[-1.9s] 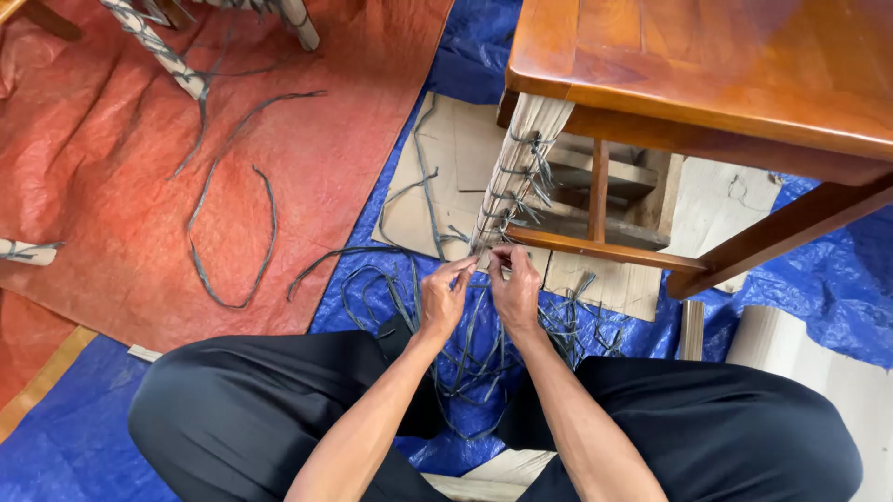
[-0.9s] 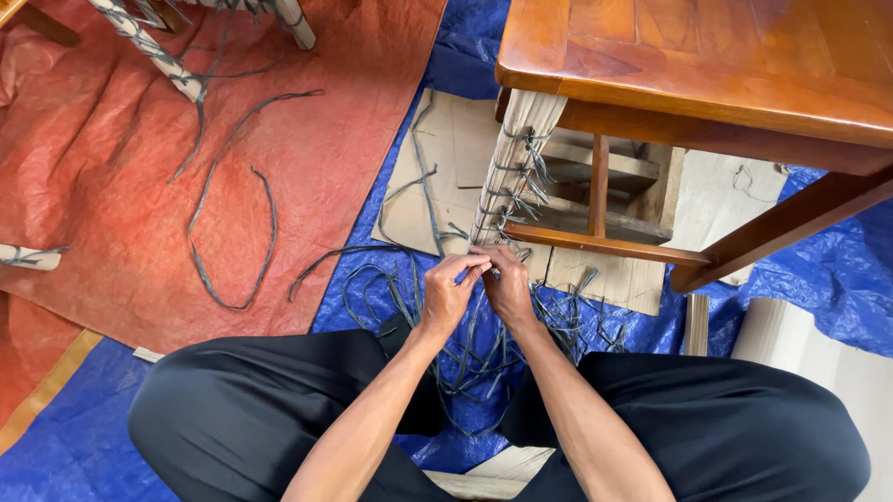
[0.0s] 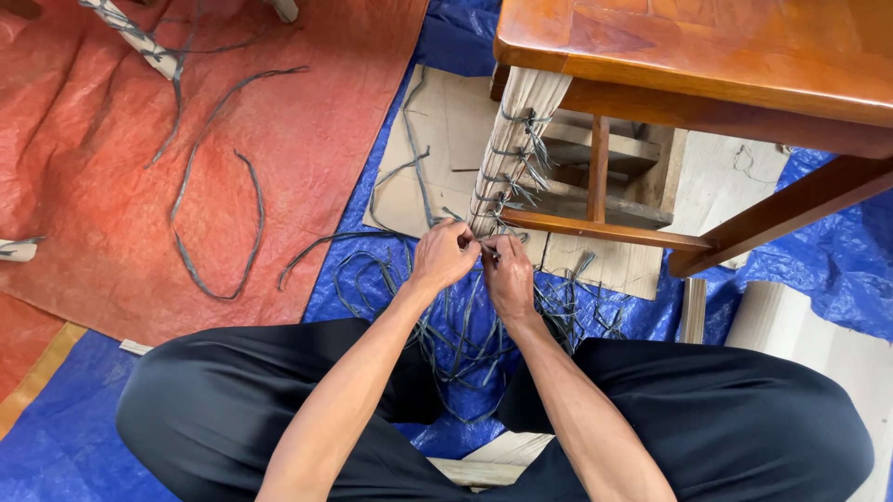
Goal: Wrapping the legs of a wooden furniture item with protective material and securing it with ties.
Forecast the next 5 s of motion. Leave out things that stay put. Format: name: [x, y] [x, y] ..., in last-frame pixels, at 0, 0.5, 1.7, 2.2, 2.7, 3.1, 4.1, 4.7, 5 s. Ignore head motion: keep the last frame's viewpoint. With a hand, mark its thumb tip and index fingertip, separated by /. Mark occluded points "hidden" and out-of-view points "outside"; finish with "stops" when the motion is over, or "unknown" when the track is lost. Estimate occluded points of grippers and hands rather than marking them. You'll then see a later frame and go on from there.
left hand: [476, 242]/[467, 242] [485, 236]/[477, 250] [476, 246]/[470, 243] [475, 244]/[474, 236] [480, 230]/[484, 235] [455, 226]/[454, 230] [453, 222]/[454, 228] [482, 233]/[476, 235] [482, 232]/[484, 240]
right hand: [485, 249]/[488, 243] [488, 250]/[494, 244] [485, 241]/[489, 242] [487, 247]/[491, 242] [497, 239]/[504, 239] [521, 234]/[524, 242] [505, 236]/[504, 235] [502, 234]/[496, 236] [495, 243]/[492, 252]

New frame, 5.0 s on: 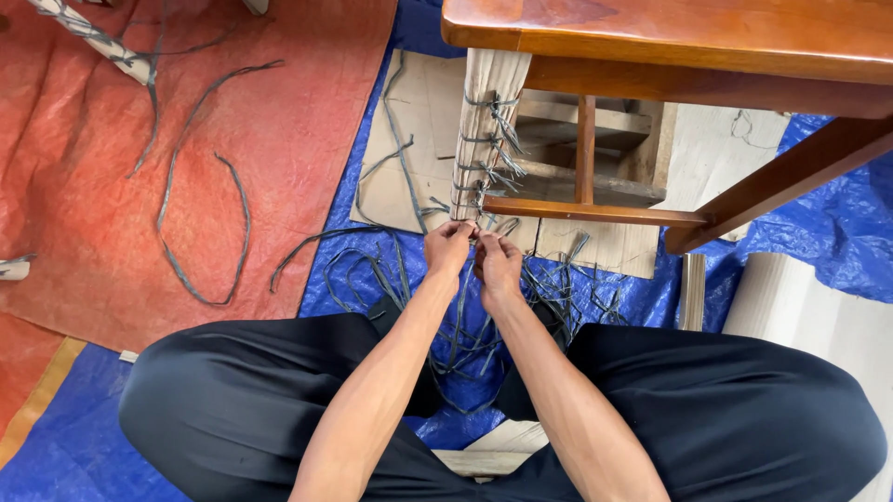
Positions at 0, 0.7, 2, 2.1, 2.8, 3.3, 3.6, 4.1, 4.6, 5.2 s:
grey plastic tie string: hidden hidden hidden hidden [582, 299] [557, 298] [545, 280] [507, 253] [477, 225] [456, 215]
left hand: [470, 221]/[473, 230] [470, 224]/[470, 231] [459, 228]/[458, 223] [453, 230]/[453, 225] [442, 299]/[439, 291] [438, 298]/[436, 290] [440, 293]/[438, 285] [429, 267]/[430, 257] [454, 196]/[457, 203] [425, 206]/[436, 210]
right hand: [484, 232]/[481, 241] [480, 232]/[473, 234] [507, 226]/[499, 232] [523, 244]/[517, 246] [588, 304]/[588, 303] [555, 304]/[560, 305] [550, 273]/[550, 276] [517, 249]/[515, 252] [522, 203]/[515, 200] [495, 220]/[498, 213]

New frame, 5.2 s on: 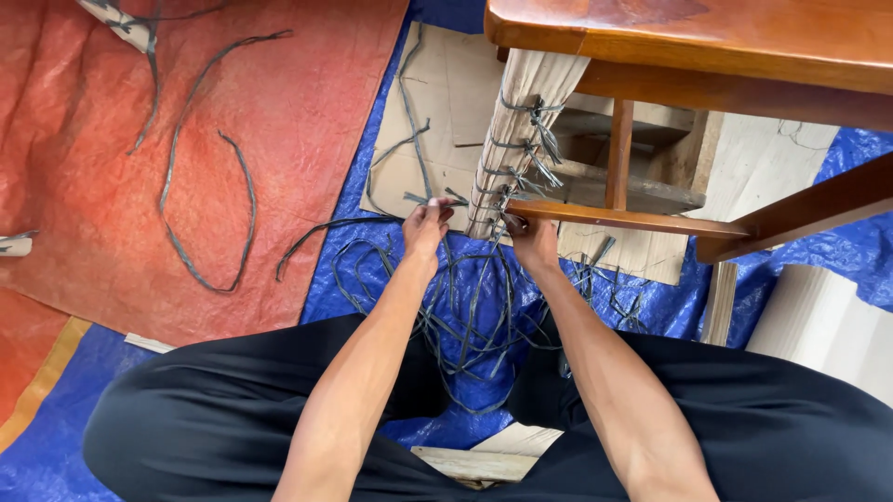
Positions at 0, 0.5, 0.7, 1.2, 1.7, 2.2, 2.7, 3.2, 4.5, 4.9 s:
grey plastic tie string: [467, 209] [475, 236] [475, 240] [476, 245] [477, 246] [480, 241] [480, 231] stops
left hand: [435, 199]/[446, 204] [457, 230]/[459, 223] [462, 243]/[461, 232] [467, 258]/[469, 249] [473, 259]/[472, 252] [479, 241]/[475, 236] [474, 230]/[467, 227] [477, 229]/[476, 237] [451, 226]/[445, 228] [451, 224]/[446, 228]
right hand: [510, 217]/[512, 208] [503, 247]/[504, 250] [488, 253]/[490, 253] [481, 250]/[489, 244] [478, 240]/[475, 232] [483, 246]/[480, 238] [487, 243]/[487, 236] [485, 241]/[489, 237] [479, 246]/[506, 222] [491, 229]/[496, 234]

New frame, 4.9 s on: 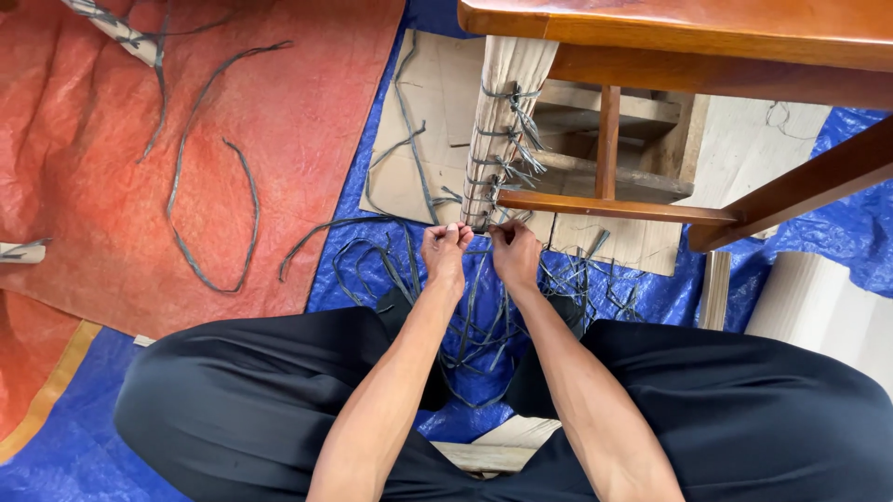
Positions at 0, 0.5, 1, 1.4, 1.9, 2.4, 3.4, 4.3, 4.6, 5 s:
left hand: [454, 224]/[450, 227] [448, 223]/[446, 228] [450, 224]/[449, 228] [470, 229]/[467, 231] [471, 227]/[468, 230] [472, 227]/[475, 233] [471, 232]/[469, 232] stops
right hand: [493, 226]/[498, 231] [498, 241]/[509, 236] [495, 227]/[496, 227] [496, 218]/[496, 231] [491, 228]/[483, 234] [474, 243]/[471, 248] [481, 232]/[477, 236] [483, 231]/[487, 232] stops

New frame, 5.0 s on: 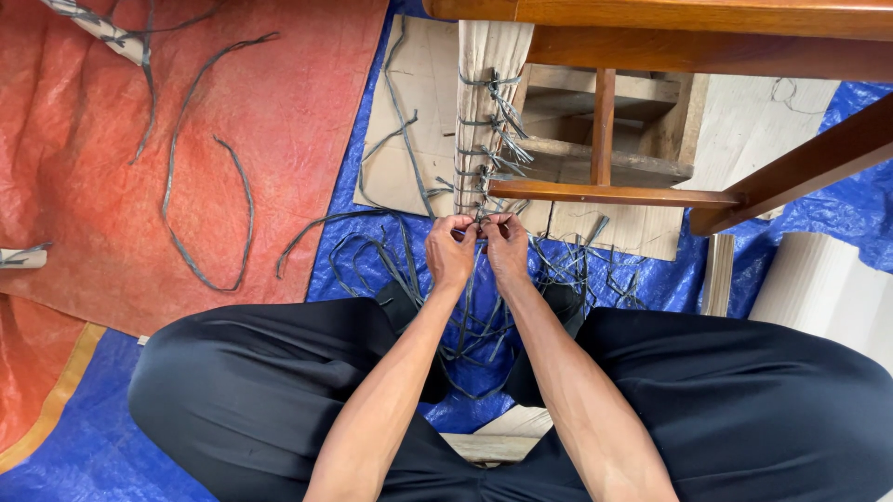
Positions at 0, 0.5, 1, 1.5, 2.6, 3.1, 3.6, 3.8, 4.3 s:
grey plastic tie string: [479, 226] [477, 223] [479, 194] stops
creased corrugated cardboard strip: hidden hidden hidden hidden [636, 321] [856, 332] outside outside outside
bunch of grey plastic strings: [477, 315] [477, 315] [477, 315] [447, 270] [456, 282] [471, 302] [596, 346] [677, 270] [677, 270]
low pale wooden stool: [490, 448] [490, 448] [490, 448] [490, 448] [490, 448] [490, 448] [490, 448] [550, 425] [551, 470]
left hand: [475, 225]/[469, 221] [469, 222]/[463, 220] [468, 225]/[458, 216] [462, 281]/[453, 271] [459, 306]/[454, 290] [484, 317]/[474, 294] [552, 373]/[555, 354] [539, 426]/[535, 413] [565, 413]/[559, 407]
right hand: [485, 220]/[490, 222] [492, 217]/[493, 220] [497, 235]/[495, 234] [508, 223]/[509, 216] [638, 339]/[639, 346] outside outside outside outside

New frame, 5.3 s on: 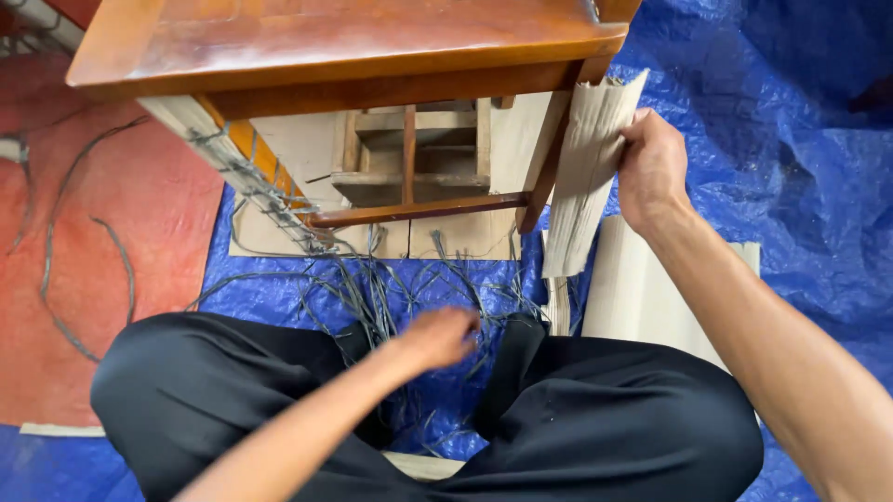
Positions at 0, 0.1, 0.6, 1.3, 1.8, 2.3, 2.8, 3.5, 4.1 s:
creased corrugated cardboard strip: [589, 170] [593, 157] [571, 119] [558, 122] [538, 129] [538, 144] [559, 154] [550, 142] [528, 142]
left hand: [472, 344]/[472, 329] [462, 289]/[463, 271] [571, 113]/[548, 81] [570, 94]/[558, 86] [547, 102]/[534, 99] [560, 108]/[548, 87] [583, 117]/[576, 93] [572, 126]/[548, 81] [553, 110]/[529, 59]
right hand: [634, 123]/[619, 120] [633, 103]/[620, 103] [624, 74]/[620, 75] [612, 78]/[617, 58] [564, 86]/[575, 68] [572, 109]/[569, 87] [561, 212]/[568, 212] [576, 219]/[569, 225] [558, 97]/[546, 87]

